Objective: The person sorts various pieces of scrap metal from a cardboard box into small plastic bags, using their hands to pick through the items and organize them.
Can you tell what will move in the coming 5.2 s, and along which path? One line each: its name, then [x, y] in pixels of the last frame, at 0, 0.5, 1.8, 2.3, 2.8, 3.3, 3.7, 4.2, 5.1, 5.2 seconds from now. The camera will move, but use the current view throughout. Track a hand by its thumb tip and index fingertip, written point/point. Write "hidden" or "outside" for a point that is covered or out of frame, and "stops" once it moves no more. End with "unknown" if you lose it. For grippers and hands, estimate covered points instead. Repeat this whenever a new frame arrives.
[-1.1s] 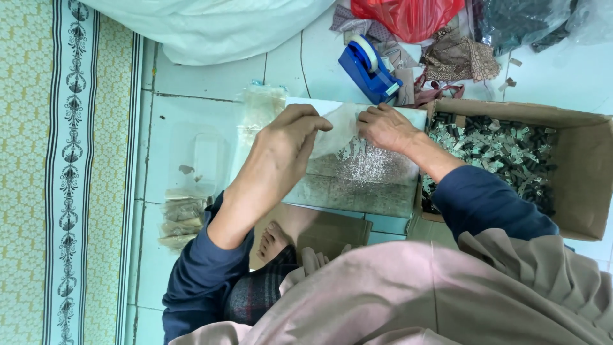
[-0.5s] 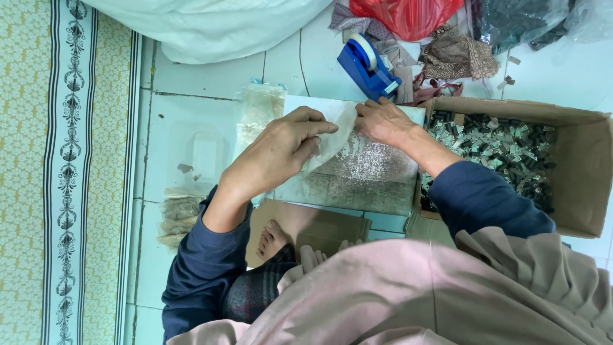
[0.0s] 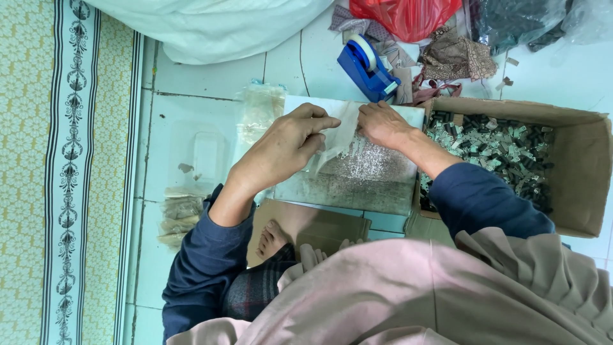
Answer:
small clear plastic bag: [337, 134] [334, 122] [324, 113] [319, 103] [325, 125] [329, 126] [326, 131] [324, 127] [328, 127] [329, 120]
small flat metal piece: hidden hidden [350, 135] [335, 91] hidden hidden hidden hidden hidden hidden
small flat metal piece: hidden hidden hidden hidden hidden [353, 90] [320, 128] hidden hidden hidden
small flat metal piece: hidden hidden hidden hidden hidden hidden hidden hidden [362, 110] [346, 120]
left hand: [316, 135]/[336, 123] [307, 131]/[327, 113] [305, 126]/[318, 100] [298, 123]/[310, 91] [310, 134]/[321, 111] [313, 139]/[325, 115] [316, 142]/[325, 113] [309, 142]/[320, 115] [316, 142]/[328, 114] [316, 143]/[329, 114]
right hand: [358, 131]/[364, 123] [360, 108]/[352, 91] [352, 137]/[354, 129] [346, 87]/[344, 81] [364, 143]/[363, 138] [358, 99]/[363, 90] [329, 127]/[328, 122] [372, 137]/[364, 128] [369, 108]/[368, 101] [353, 120]/[351, 115]

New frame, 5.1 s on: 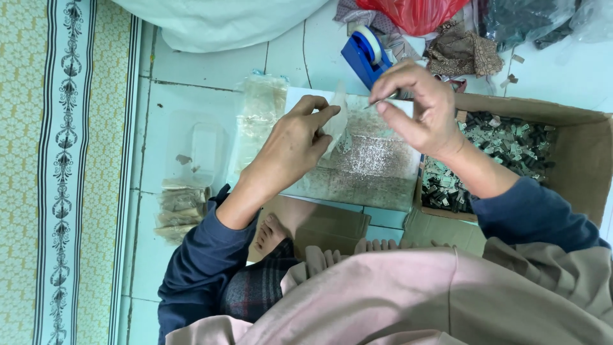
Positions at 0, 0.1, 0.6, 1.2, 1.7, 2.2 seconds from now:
small clear plastic bag: [336, 121] [337, 113] [347, 115] [342, 120] [331, 115] [322, 114]
small flat metal piece: [372, 104] [355, 115] hidden hidden hidden hidden
small flat metal piece: hidden hidden hidden [376, 111] [361, 81] hidden
left hand: [323, 136]/[337, 107] [323, 138]/[337, 108] [325, 142]/[342, 103] [327, 139]/[339, 109] [317, 130]/[325, 99] [311, 130]/[318, 100]
right hand: [378, 102]/[378, 95] [362, 115]/[361, 110] [391, 132]/[389, 121] [387, 109]/[385, 105] [364, 84]/[363, 79] [350, 145]/[354, 131]

